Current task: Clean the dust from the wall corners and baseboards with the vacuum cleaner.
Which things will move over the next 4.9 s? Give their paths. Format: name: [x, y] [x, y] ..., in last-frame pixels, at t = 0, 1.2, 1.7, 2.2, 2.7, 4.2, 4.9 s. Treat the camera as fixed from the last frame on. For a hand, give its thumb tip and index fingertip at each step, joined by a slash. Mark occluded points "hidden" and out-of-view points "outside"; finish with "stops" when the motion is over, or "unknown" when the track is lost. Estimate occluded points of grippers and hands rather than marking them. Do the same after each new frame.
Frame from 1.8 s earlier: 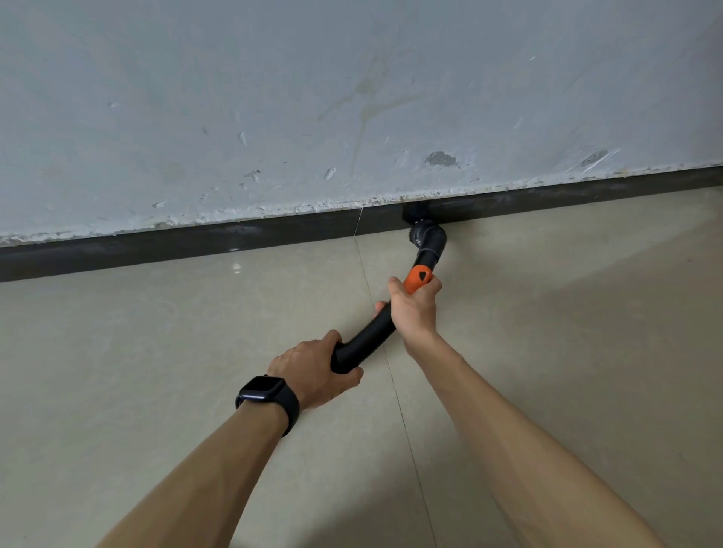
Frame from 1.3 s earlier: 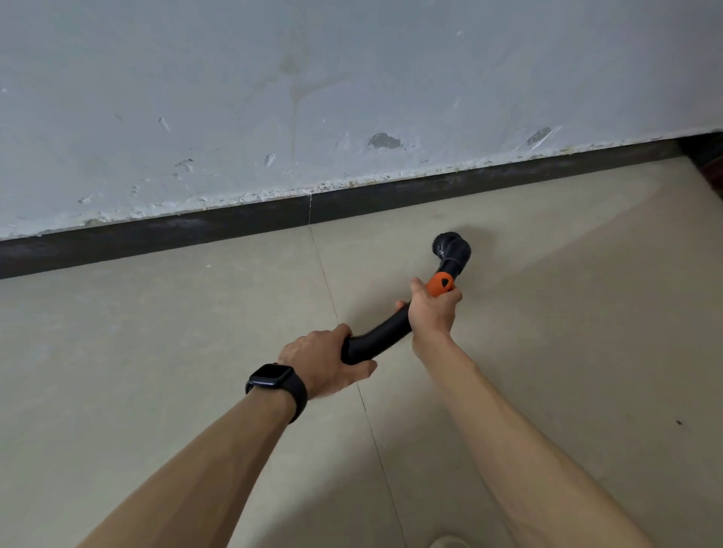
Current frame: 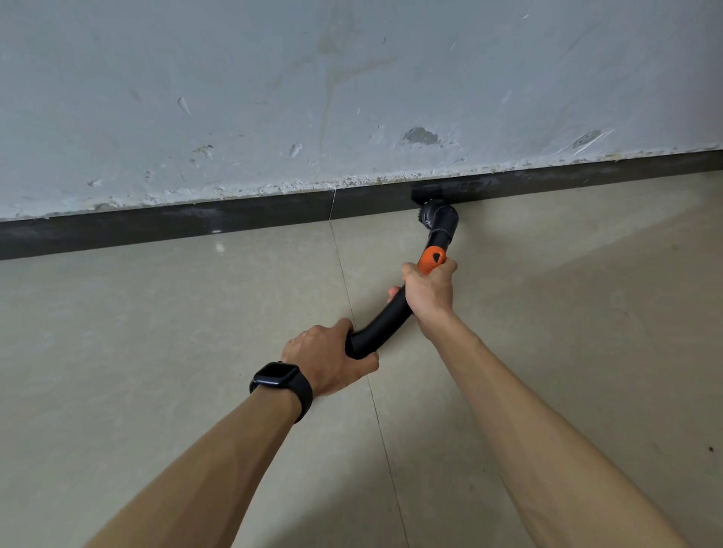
black vacuum hose with orange-collared nozzle: [400, 307] [515, 349] [587, 352] [581, 322] [524, 281] [291, 327] hidden
left hand: [373, 348]/[349, 338] [479, 386]/[446, 359] [578, 378]/[540, 352] [568, 350]/[535, 325] [517, 320]/[482, 299] [244, 405]/[216, 373] unknown
right hand: [407, 269]/[428, 262] [528, 322]/[544, 329] [612, 333]/[612, 341] [610, 295]/[610, 306] [536, 245]/[541, 249] [293, 288]/[314, 297] unknown

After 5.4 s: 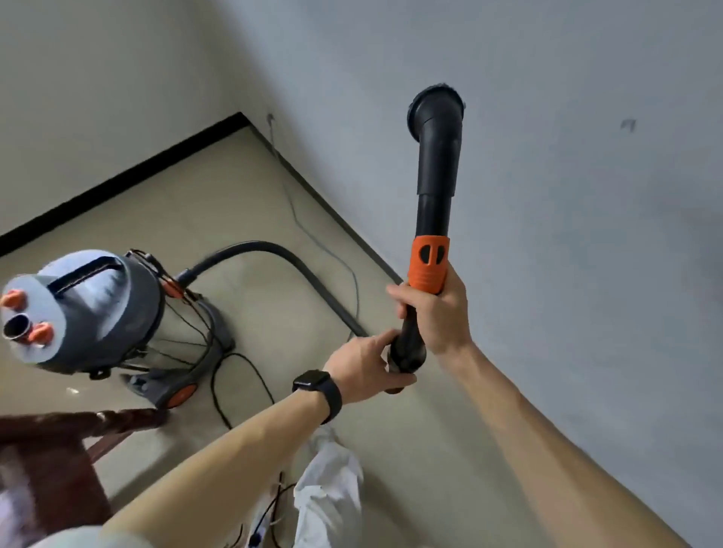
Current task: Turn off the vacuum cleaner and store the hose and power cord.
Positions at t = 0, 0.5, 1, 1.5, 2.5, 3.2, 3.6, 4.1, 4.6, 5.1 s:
black vacuum hose with orange-collared nozzle: [411, 333] [204, 211] [97, 185] [90, 224] [75, 280] [88, 281] [95, 272] [21, 208] outside outside
left hand: [417, 380]/[407, 342] [96, 219]/[93, 205] outside outside [18, 324]/outside [51, 340]/[36, 342] [43, 329]/[29, 335] [67, 251]/[55, 259] outside outside
right hand: [390, 292]/[411, 290] [166, 171]/[175, 165] [48, 162]/[47, 154] [53, 218]/[53, 210] [42, 276]/[45, 269] [42, 276]/[54, 272] [65, 265]/[71, 257] outside outside outside/[1, 201]

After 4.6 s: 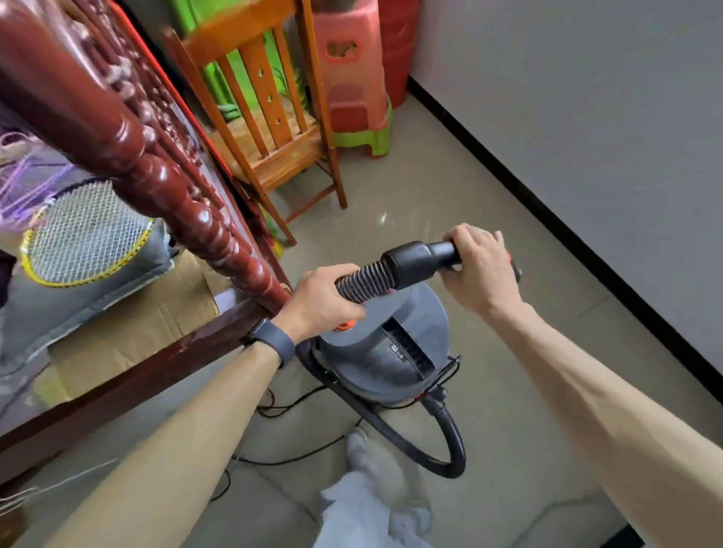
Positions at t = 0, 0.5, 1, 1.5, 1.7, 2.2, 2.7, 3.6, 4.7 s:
black vacuum hose with orange-collared nozzle: [418, 260] [441, 236] [455, 236] [473, 281] [464, 287] [463, 283] [479, 286] [481, 319] [485, 343]
left hand: [360, 311]/[358, 297] [342, 271]/[333, 266] [387, 225]/[377, 218] [393, 266]/[383, 249] [383, 269]/[370, 255] [349, 298]/[333, 308] [391, 235]/[369, 248] [401, 263]/[386, 260] [436, 299]/[458, 277]
right hand: [447, 268]/[450, 248] [467, 275]/[490, 278] [458, 288]/[474, 294] [481, 326]/[490, 316] [467, 327]/[473, 316] [466, 330]/[478, 323] [471, 350]/[484, 347] [473, 366]/[484, 370] [471, 390]/[479, 387]

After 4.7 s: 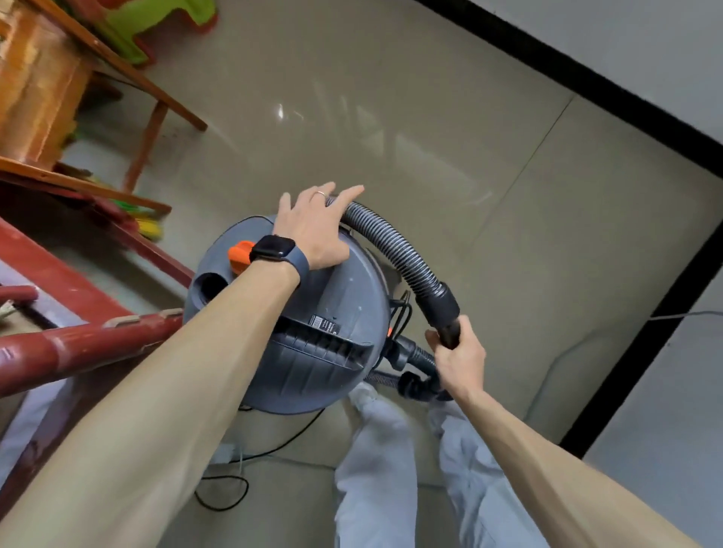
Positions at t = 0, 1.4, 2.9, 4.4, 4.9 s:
black vacuum hose with orange-collared nozzle: [427, 289] [415, 341] outside stops
black power cord: [249, 458] [249, 458] [249, 458] [249, 458] [180, 454]
left hand: [337, 244]/[358, 190] [427, 324]/[405, 288] [238, 529]/[228, 502] [192, 497]/[178, 491] [200, 459]/[176, 456]
right hand: [436, 335]/[444, 332] [408, 387]/[415, 370] [230, 497]/[205, 481] [179, 485]/[194, 467] [148, 486]/[157, 492]

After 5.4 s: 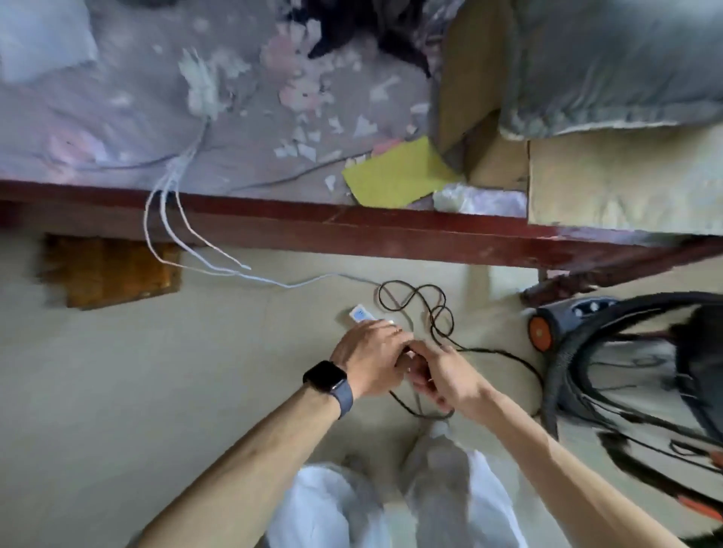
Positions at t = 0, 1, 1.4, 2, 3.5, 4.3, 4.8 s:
black power cord: [427, 328] outside outside hidden outside outside outside

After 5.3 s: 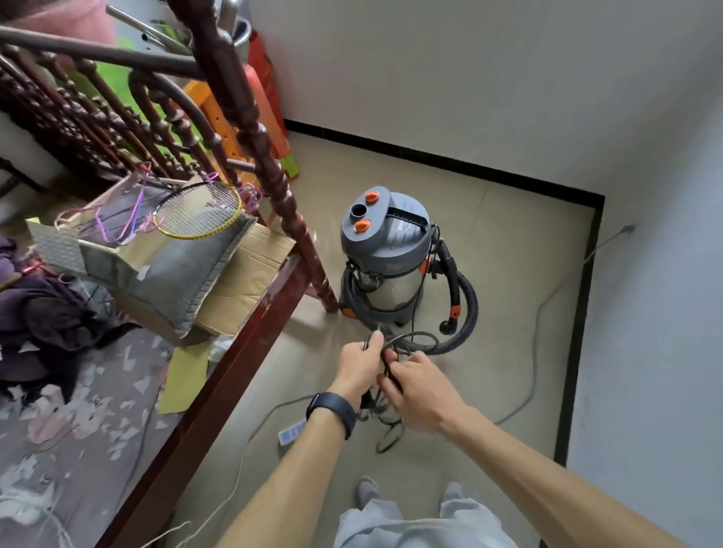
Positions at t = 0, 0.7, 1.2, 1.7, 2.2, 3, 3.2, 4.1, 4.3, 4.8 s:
gray canister vacuum cleaner: [386, 243] [386, 243] [386, 243] [386, 243] [386, 243] [386, 243] [386, 243] [390, 256] [389, 256] [376, 225]
black power cord: [390, 362] [364, 313] [293, 326] [378, 347] [327, 309] [412, 206] [402, 188] [380, 224] stops
left hand: [382, 332]/[391, 364] [344, 257]/[354, 279] [197, 220]/[224, 250] [374, 302]/[383, 333] [304, 256]/[308, 270] [421, 213]/[418, 214] [402, 189]/[405, 187] [376, 208]/[358, 198] [374, 206]/[357, 199] [358, 177]/[340, 177]
right hand: [380, 374]/[391, 386] [365, 380]/[381, 329] [393, 373]/[404, 390] [375, 352]/[383, 361] [419, 378]/[435, 391] [427, 178]/[427, 187] [427, 172]/[418, 175] [397, 212]/[407, 211] [395, 209]/[404, 209] [380, 179]/[391, 182]

